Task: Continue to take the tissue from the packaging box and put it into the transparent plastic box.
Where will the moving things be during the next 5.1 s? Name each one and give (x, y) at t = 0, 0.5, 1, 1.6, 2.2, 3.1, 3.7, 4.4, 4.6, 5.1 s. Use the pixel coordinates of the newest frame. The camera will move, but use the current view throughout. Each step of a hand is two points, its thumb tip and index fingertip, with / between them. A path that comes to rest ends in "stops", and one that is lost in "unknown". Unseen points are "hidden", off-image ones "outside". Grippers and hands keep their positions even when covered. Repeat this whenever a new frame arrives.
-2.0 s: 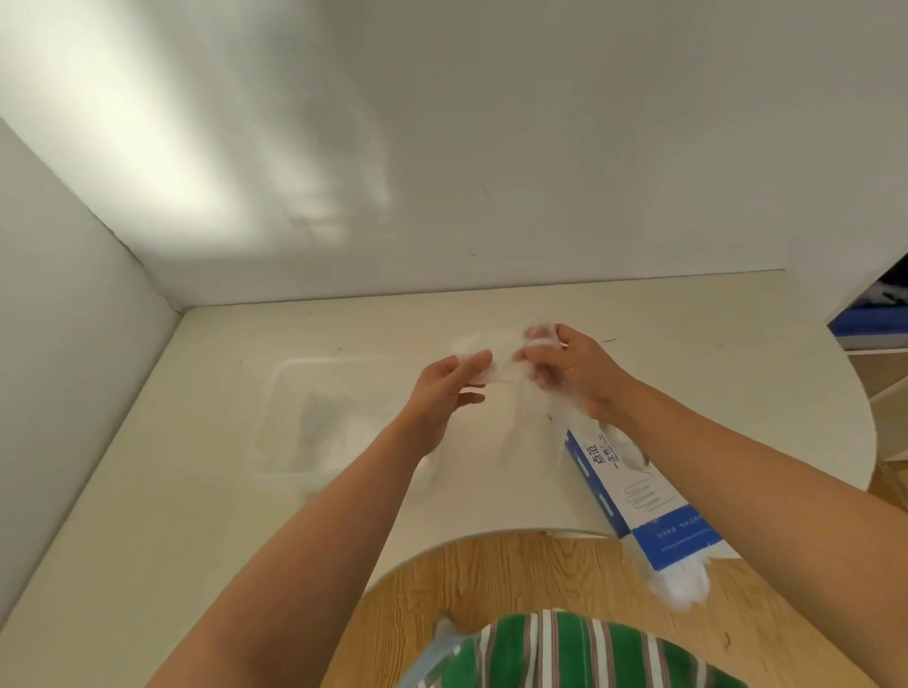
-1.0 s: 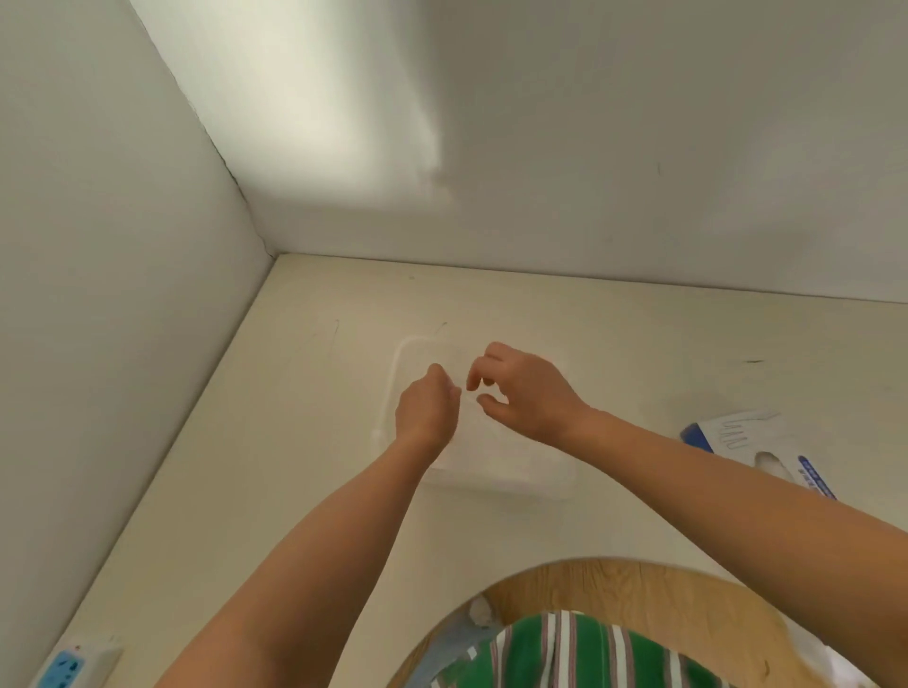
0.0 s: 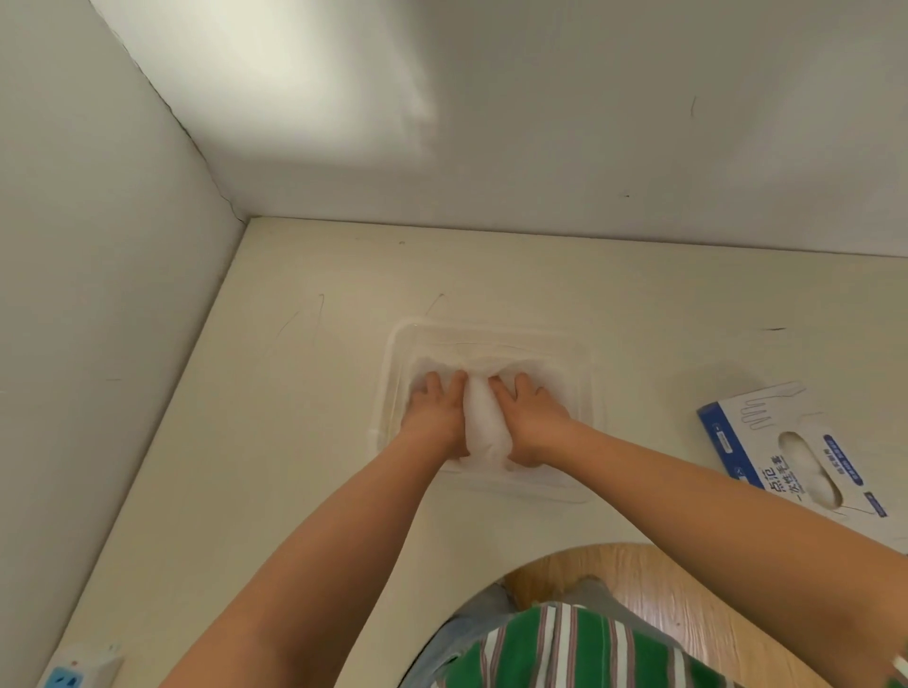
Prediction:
thin clear plastic glove: hidden hidden hidden (791, 462) (826, 424) (713, 412) (556, 419) (502, 434) (481, 421) (479, 414)
left hand: (471, 444)/(458, 368) (493, 350)/(489, 348) (755, 454)/(750, 457) (782, 488)/(765, 471) (750, 404)/(764, 425) (696, 406)/(689, 413) (522, 372)/(507, 378) (448, 372)/(445, 375) (428, 388)/(431, 384) (476, 442)/(458, 386)
right hand: (504, 452)/(493, 370) (537, 356)/(523, 356) (798, 453)/(783, 444) (799, 458)/(798, 461) (881, 380)/(870, 383) (730, 354)/(731, 355) (572, 364)/(551, 335) (471, 384)/(467, 358) (485, 438)/(487, 373) (478, 447)/(478, 375)

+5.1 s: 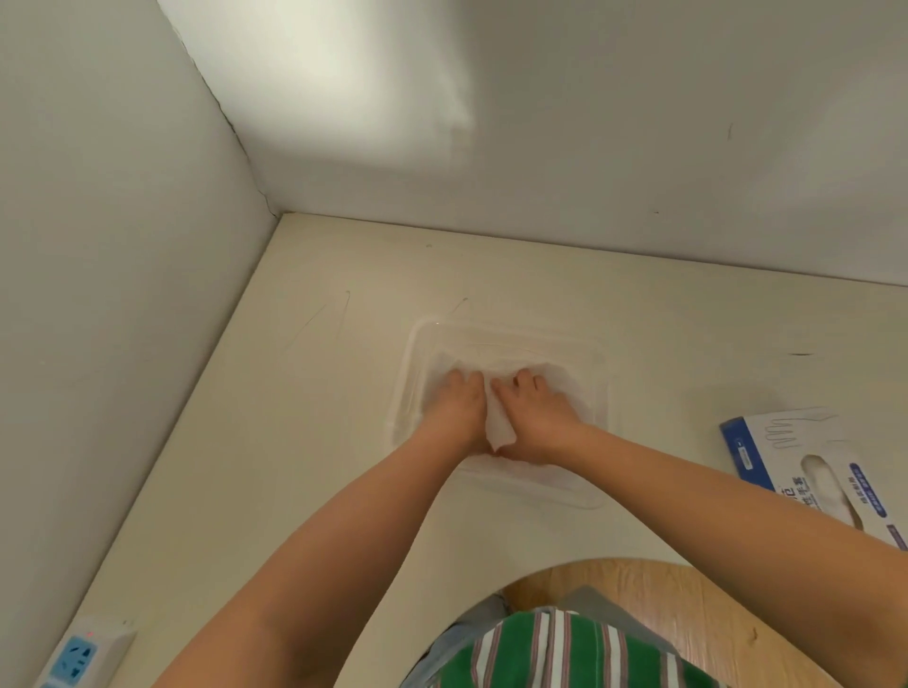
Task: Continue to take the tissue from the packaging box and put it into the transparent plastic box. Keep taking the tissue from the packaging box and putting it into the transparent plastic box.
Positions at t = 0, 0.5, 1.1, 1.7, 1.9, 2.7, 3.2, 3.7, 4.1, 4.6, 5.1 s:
thin clear plastic glove: hidden hidden hidden hidden (799, 481) (850, 449) outside (823, 474) (791, 445) (690, 433) (568, 439)
left hand: (492, 446)/(477, 389) (468, 448)/(458, 367) (550, 382)/(537, 372) (816, 493)/(799, 475) (823, 512)/(797, 471) (814, 527)/(783, 470) (809, 411)/(802, 434) (848, 437)/(811, 452) (767, 440)/(775, 423) (673, 358)/(675, 377) (531, 404)/(523, 416)
right hand: (493, 451)/(497, 379) (517, 448)/(499, 374) (604, 396)/(592, 379) (830, 492)/(812, 458) (808, 486)/(793, 473) (849, 463)/(835, 460) (899, 485)/(863, 455) (818, 524)/(796, 501) (835, 399)/(779, 424) (712, 382)/(687, 389) (595, 403)/(593, 397)

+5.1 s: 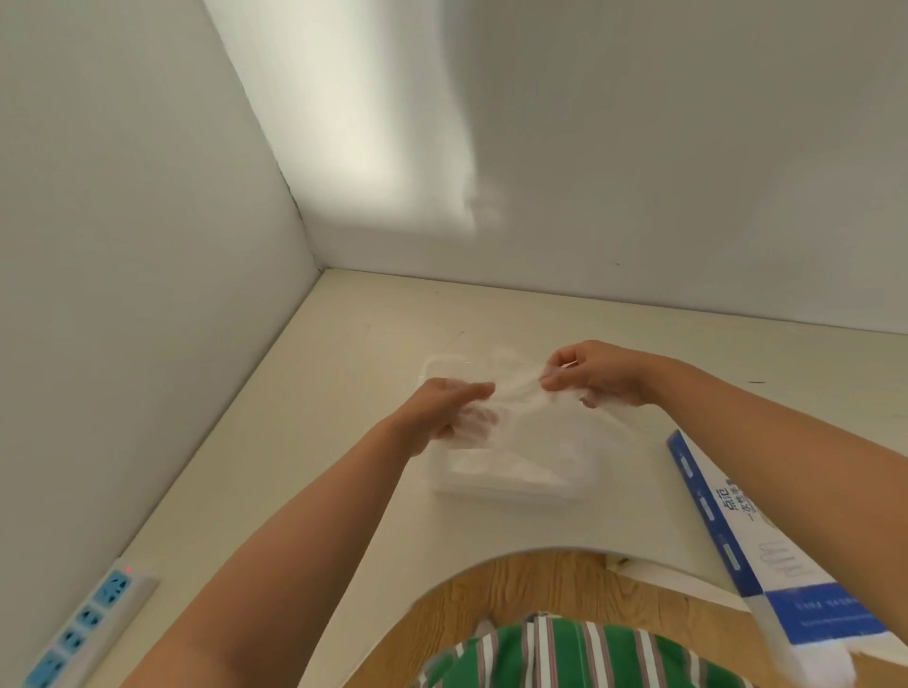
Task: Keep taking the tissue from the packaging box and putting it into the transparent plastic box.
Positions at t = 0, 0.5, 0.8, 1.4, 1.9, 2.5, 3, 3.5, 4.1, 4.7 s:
thin clear plastic glove: (522, 418) (510, 437) (491, 435) (495, 444) (496, 444) hidden hidden hidden hidden hidden
thin clear plastic glove: hidden hidden hidden hidden hidden hidden (739, 487) (795, 435) (768, 469) (608, 429)
left hand: (490, 385)/(488, 402) (464, 388)/(467, 396) (451, 406)/(460, 396) (474, 461)/(475, 401) (474, 427)/(476, 408) (696, 436)/(694, 440) (737, 505)/(711, 475) (739, 511)/(713, 478) (745, 371)/(760, 410) (581, 379)/(572, 388)
right hand: (542, 388)/(544, 386) (494, 365)/(495, 349) (497, 446)/(491, 404) (504, 482)/(498, 413) (503, 459)/(497, 409) (749, 457)/(737, 453) (751, 483)/(742, 493) (835, 399)/(830, 400) (782, 427)/(784, 380) (617, 402)/(626, 384)

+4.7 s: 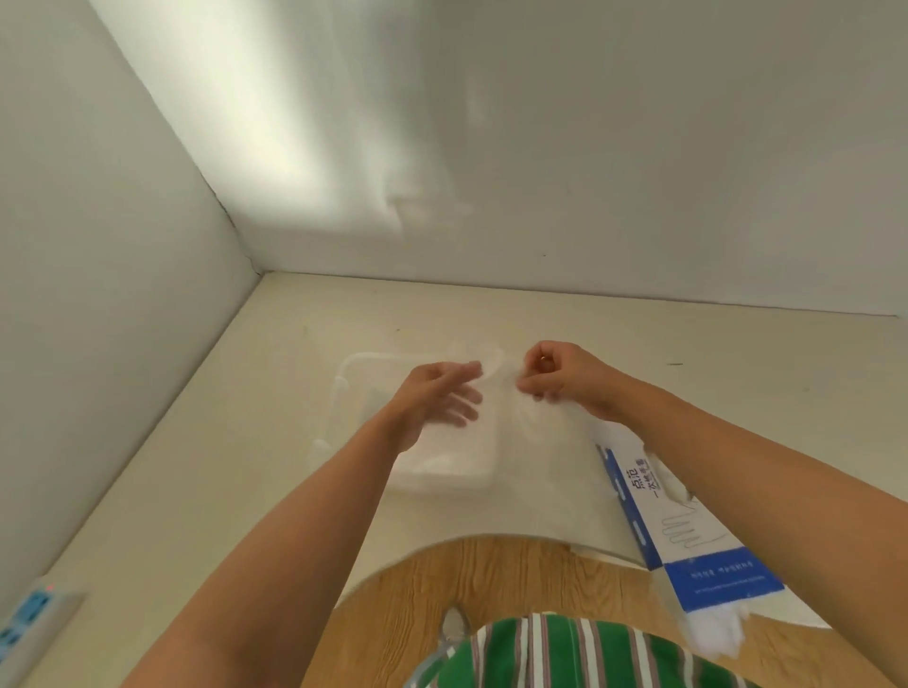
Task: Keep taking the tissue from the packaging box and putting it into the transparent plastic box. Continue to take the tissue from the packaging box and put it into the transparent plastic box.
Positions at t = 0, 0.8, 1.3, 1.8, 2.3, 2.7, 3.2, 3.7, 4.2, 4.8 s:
thin clear plastic glove: (511, 418) (425, 436) (423, 442) hidden hidden hidden hidden hidden hidden hidden
thin clear plastic glove: hidden hidden hidden hidden hidden hidden (679, 447) (683, 455) (631, 457) (530, 414)
left hand: (481, 371)/(480, 381) (397, 406)/(407, 387) (401, 470)/(404, 408) (398, 406)/(402, 407) (593, 416)/(596, 418) (649, 479)/(641, 474) (640, 486)/(634, 472) (589, 372)/(629, 413) (612, 401)/(641, 394) (496, 346)/(511, 369)
right hand: (520, 392)/(527, 374) (426, 464)/(429, 414) (441, 474)/(436, 411) (427, 426)/(431, 393) (641, 433)/(628, 430) (660, 467)/(648, 448) (681, 400)/(680, 405) (706, 392)/(706, 390) (662, 365)/(625, 401) (541, 339)/(543, 351)

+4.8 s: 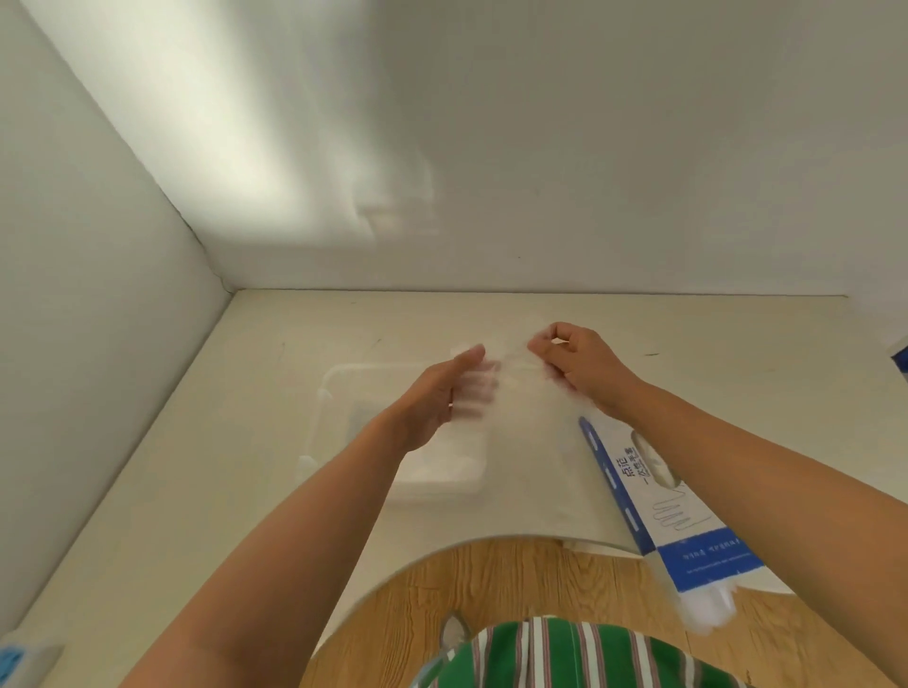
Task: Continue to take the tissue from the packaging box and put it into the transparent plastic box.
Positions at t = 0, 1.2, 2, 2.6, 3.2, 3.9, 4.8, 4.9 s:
thin clear plastic glove: (525, 414) (417, 448) (416, 444) hidden hidden hidden hidden hidden
thin clear plastic glove: hidden hidden hidden hidden (645, 456) (670, 415) (482, 408) (456, 417)
left hand: (488, 350)/(503, 372) (375, 414)/(392, 395) (406, 452)/(399, 425) (584, 398)/(584, 405) (643, 471)/(627, 456) (605, 385)/(626, 408) (426, 369)/(436, 387) (397, 353)/(418, 379)
right hand: (530, 340)/(533, 351) (416, 465)/(413, 413) (426, 449)/(428, 422) (637, 426)/(636, 438) (654, 451)/(647, 445) (694, 364)/(694, 361) (500, 343)/(501, 357) (471, 350)/(473, 360)

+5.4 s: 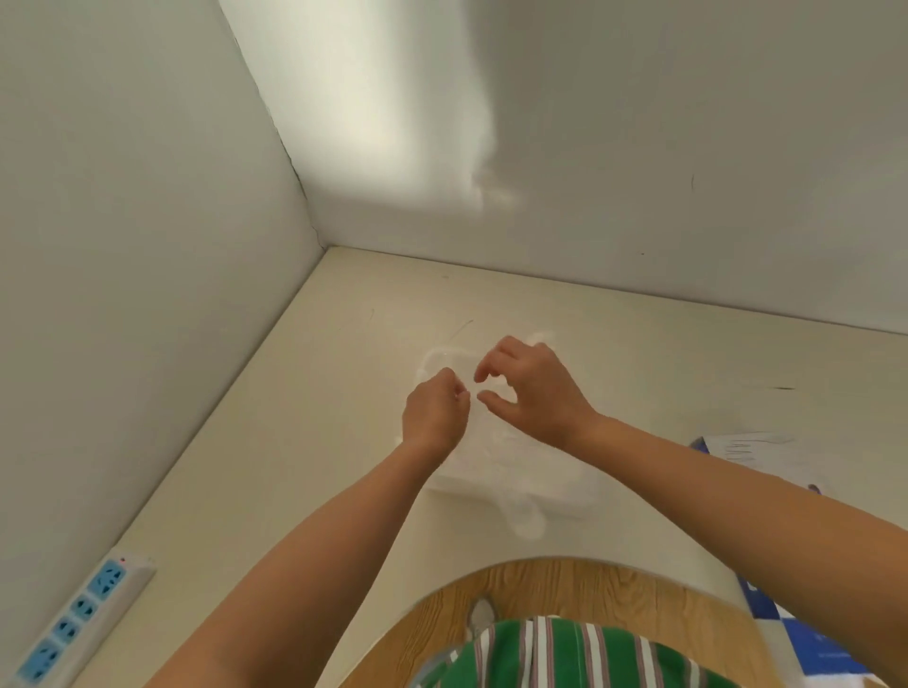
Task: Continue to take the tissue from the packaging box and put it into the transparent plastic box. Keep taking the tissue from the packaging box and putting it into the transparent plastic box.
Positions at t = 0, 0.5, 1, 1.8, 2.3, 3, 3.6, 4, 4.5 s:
thin clear plastic glove: hidden hidden hidden hidden (774, 509) (828, 482) (777, 508) (697, 474) (548, 434)
left hand: (460, 385)/(459, 391) (477, 417)/(495, 398) (462, 470)/(472, 401) (696, 415)/(679, 419) (779, 534)/(746, 496) (768, 540)/(737, 493) (756, 446)/(764, 462) (673, 409)/(694, 407) (509, 390)/(503, 399)
right hand: (481, 393)/(480, 371) (493, 464)/(490, 408) (504, 480)/(506, 405) (733, 435)/(722, 435) (789, 507)/(768, 482) (860, 447)/(856, 449) (792, 458)/(781, 423) (717, 422)/(701, 422) (572, 413)/(562, 378)

